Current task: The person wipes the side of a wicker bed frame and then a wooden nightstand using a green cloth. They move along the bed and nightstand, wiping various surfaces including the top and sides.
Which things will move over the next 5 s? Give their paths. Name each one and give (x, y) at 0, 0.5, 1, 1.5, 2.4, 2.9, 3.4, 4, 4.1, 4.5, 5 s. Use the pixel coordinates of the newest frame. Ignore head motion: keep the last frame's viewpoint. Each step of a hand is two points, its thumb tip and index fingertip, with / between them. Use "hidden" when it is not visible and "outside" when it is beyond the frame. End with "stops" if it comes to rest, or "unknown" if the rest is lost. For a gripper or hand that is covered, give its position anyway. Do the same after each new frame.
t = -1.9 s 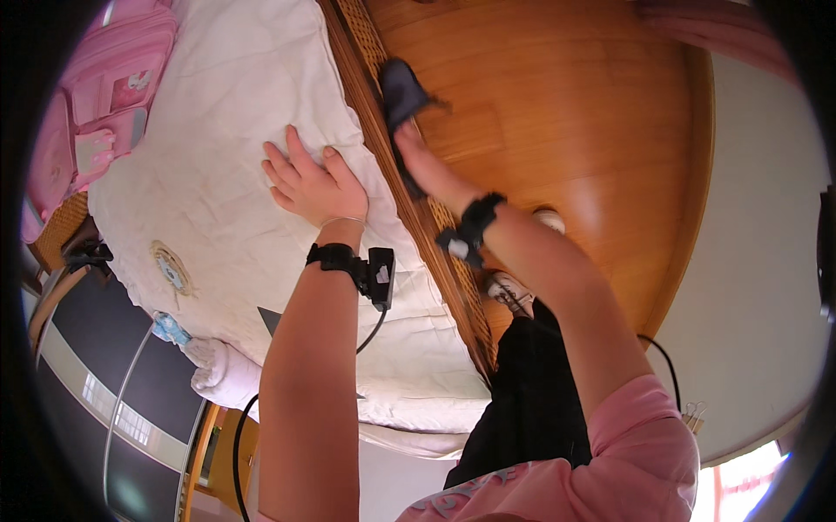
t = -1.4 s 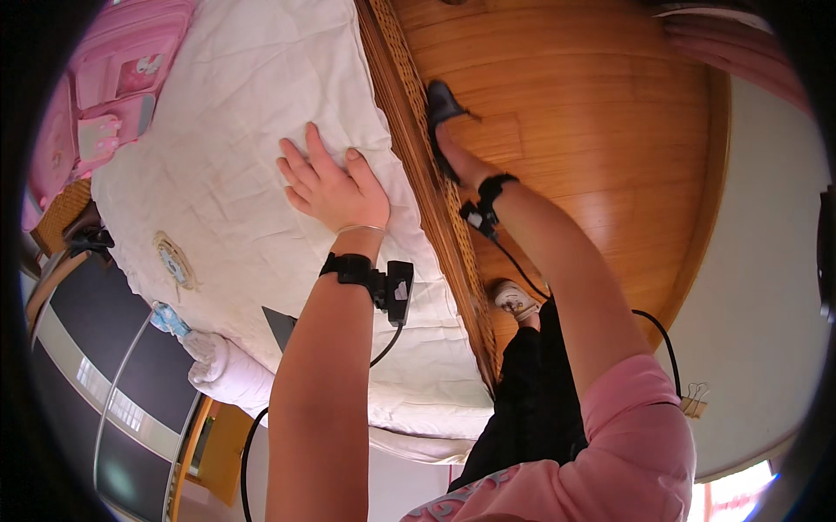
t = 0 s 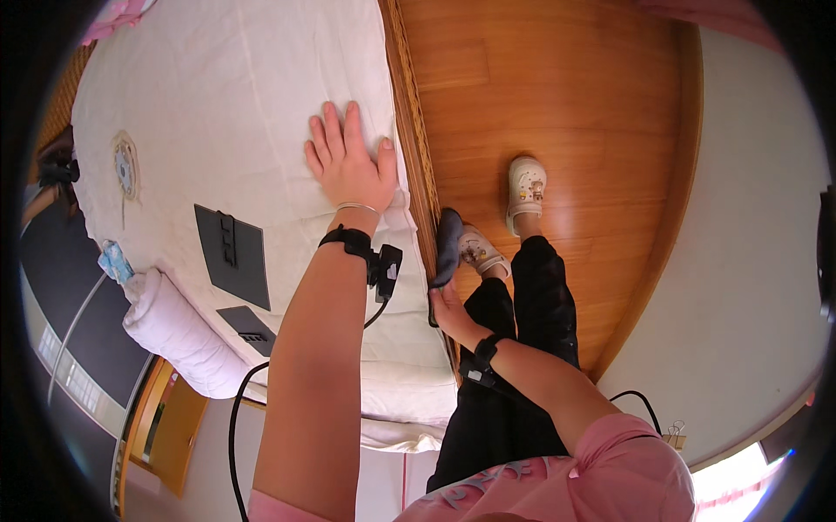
green and gray cloth: (447, 248) (424, 100) (449, 259) (425, 57) outside (408, 12) hidden hidden hidden hidden hidden
left hand: (383, 141)/(351, 104) (382, 139)/(350, 101) (379, 141)/(347, 102) (394, 148)/(360, 105) (408, 170)/(382, 131) (411, 168)/(385, 133) outside unknown
right hand: (429, 283)/(433, 259) (421, 142)/(412, 124) (444, 261)/(437, 258) (422, 81)/(404, 93) outside (392, 26)/(409, 29) unknown

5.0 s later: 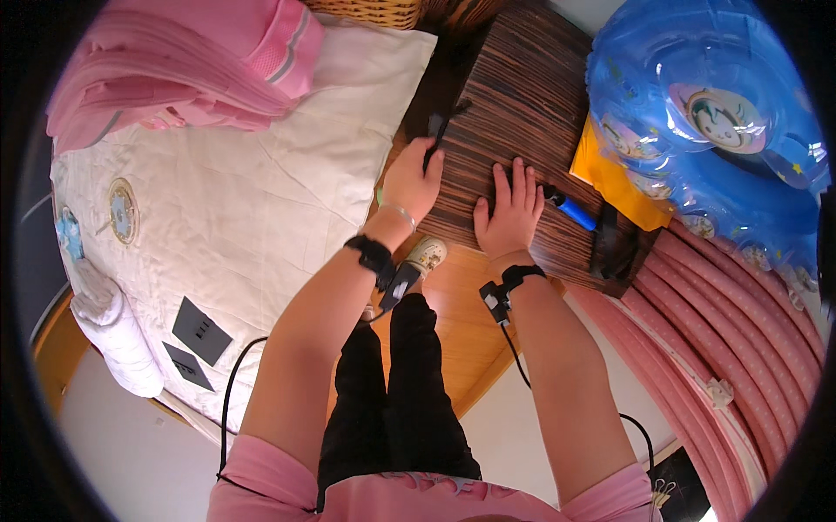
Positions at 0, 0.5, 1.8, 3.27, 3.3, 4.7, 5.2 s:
green and gray cloth: (434, 134) (399, 187) (441, 184) (422, 171) (422, 174) (427, 144) (419, 161)
left hand: (440, 153)/(432, 143) (400, 212)/(398, 208) (431, 200)/(427, 181) (429, 192)/(440, 178) (439, 198)/(445, 183) (426, 127)/(438, 123) (438, 164)/(443, 152)
right hand: (485, 199)/(498, 166) (490, 197)/(505, 163) (493, 200)/(507, 166) (474, 245)/(469, 230) (471, 252)/(464, 241) (476, 233)/(481, 220) (476, 238)/(482, 226)

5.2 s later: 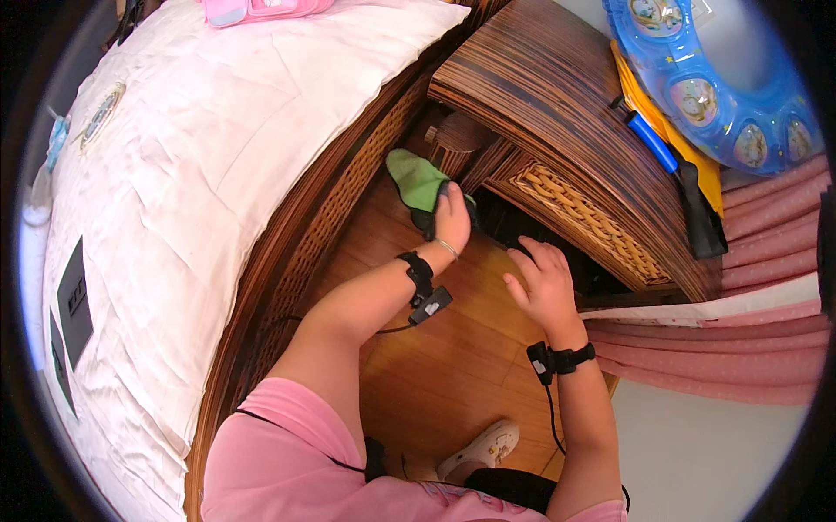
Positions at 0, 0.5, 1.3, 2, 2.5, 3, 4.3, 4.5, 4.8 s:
green and gray cloth: (422, 187) (498, 180) (625, 214) (685, 306) (680, 265) (684, 284) (642, 298) (625, 291) (612, 292)
pink polka-dot curtain: (731, 307) (731, 307) (731, 307) (731, 307) (731, 307) (731, 307) (731, 307) (731, 307) (743, 325)
left hand: (449, 178)/(451, 187) (530, 207)/(530, 196) (608, 262)/(622, 239) (619, 233)/(638, 212) (615, 236)/(637, 214) (615, 240)/(642, 216) (634, 293)/(639, 275) (628, 280)/(624, 270) (609, 283)/(609, 269)
right hand: (505, 274)/(513, 251) (523, 273)/(535, 245) (594, 297)/(619, 249) (684, 293)/(716, 306) (642, 261)/(688, 258) (703, 302)/(700, 301) (612, 302)/(625, 292) (666, 317)/(683, 319) (714, 311)/(716, 297)

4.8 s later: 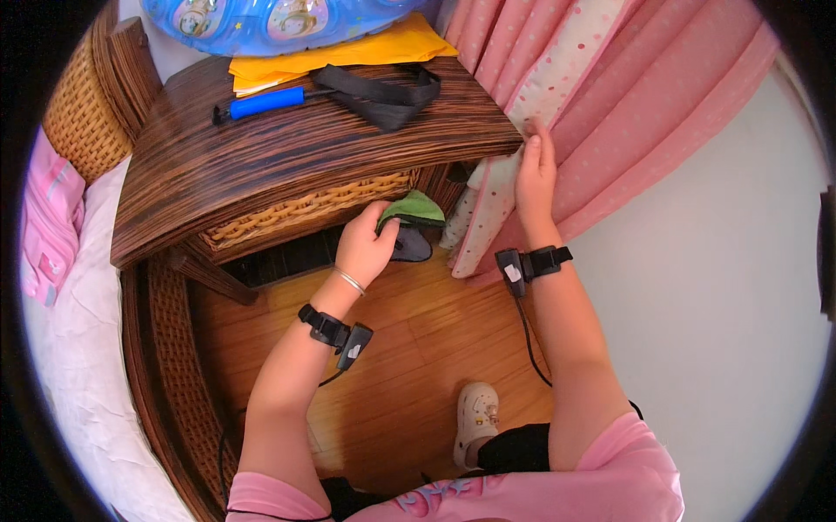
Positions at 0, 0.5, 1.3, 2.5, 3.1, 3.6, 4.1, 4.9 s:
green and gray cloth: (410, 222) (387, 237) (379, 248) (481, 172) (408, 200) (433, 185) (259, 226) (182, 241)
pink polka-dot curtain: (594, 111) (592, 112) (589, 121) (457, 85) stops
left hand: (395, 220)/(390, 208) (375, 239)/(371, 225) (360, 245)/(360, 233) (394, 249)/(392, 224) (331, 231)/(335, 218) (289, 236)/(286, 222) (248, 258)/(231, 238) (174, 232)/(142, 209)
right hand: (528, 134)/(526, 119) (526, 141)/(525, 145) (450, 162)/(452, 159) (441, 163)/(439, 158) (371, 216)/(374, 211) (401, 188)/(416, 173) (247, 255)/(237, 246) (260, 237)/(251, 226)

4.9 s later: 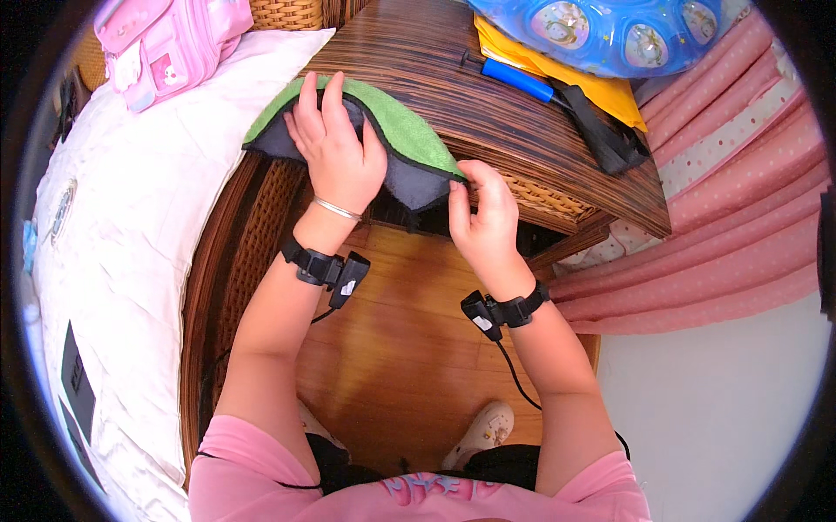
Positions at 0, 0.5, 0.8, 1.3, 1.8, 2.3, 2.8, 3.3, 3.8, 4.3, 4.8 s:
green and gray cloth: (376, 137) (501, 163) (391, 139) (413, 175) (391, 172) (397, 211) (438, 196) (431, 192) (513, 225) (411, 174) (538, 208)
left hand: (367, 124)/(352, 81) (535, 197)/(553, 156) (412, 143)/(406, 98) (433, 177)/(403, 139) (421, 173)/(383, 135) (410, 226)/(377, 198) (423, 222)/(414, 189) (408, 210)/(400, 186) (491, 247)/(514, 219) (410, 185)/(387, 147) (518, 236)/(523, 206)
right hand: (455, 183)/(458, 169) (553, 206)/(558, 196) (471, 191)/(468, 179) (481, 202)/(476, 193) (457, 212)/(452, 206) (455, 232)/(452, 225) (475, 217)/(486, 188) (455, 223)/(476, 191) (511, 245)/(538, 218) (421, 222)/(446, 178) (523, 225)/(564, 200)

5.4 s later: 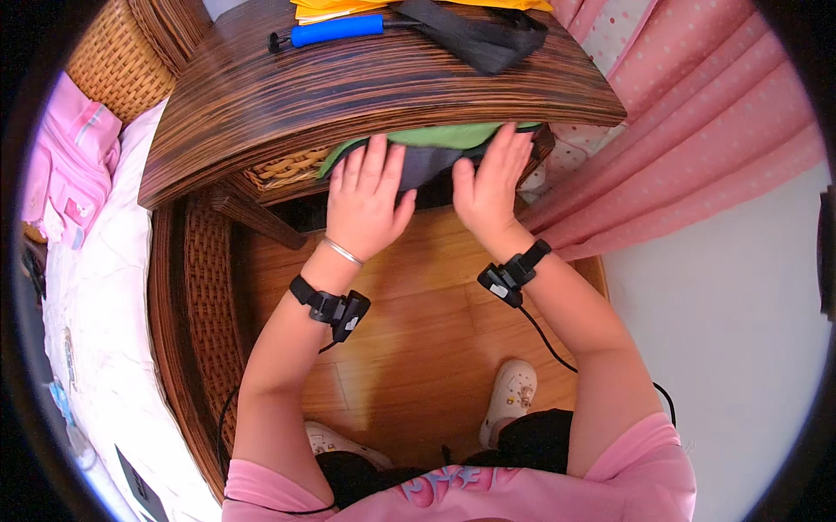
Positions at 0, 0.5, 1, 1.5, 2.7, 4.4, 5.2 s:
green and gray cloth: (428, 149) (445, 172) (487, 174) (474, 179) (418, 208) (392, 209) (307, 239)
left hand: (410, 191)/(397, 143) (414, 212)/(417, 172) (452, 214)/(460, 178) (448, 216)/(461, 174) (395, 255)/(391, 224) (361, 243)/(360, 236) (274, 239)/(271, 240)
right hand: (455, 157)/(512, 120) (462, 176)/(517, 152) (492, 172)/(533, 142) (498, 177)/(530, 168) (422, 201)/(426, 197) (392, 208)/(413, 174) (335, 242)/(328, 235)

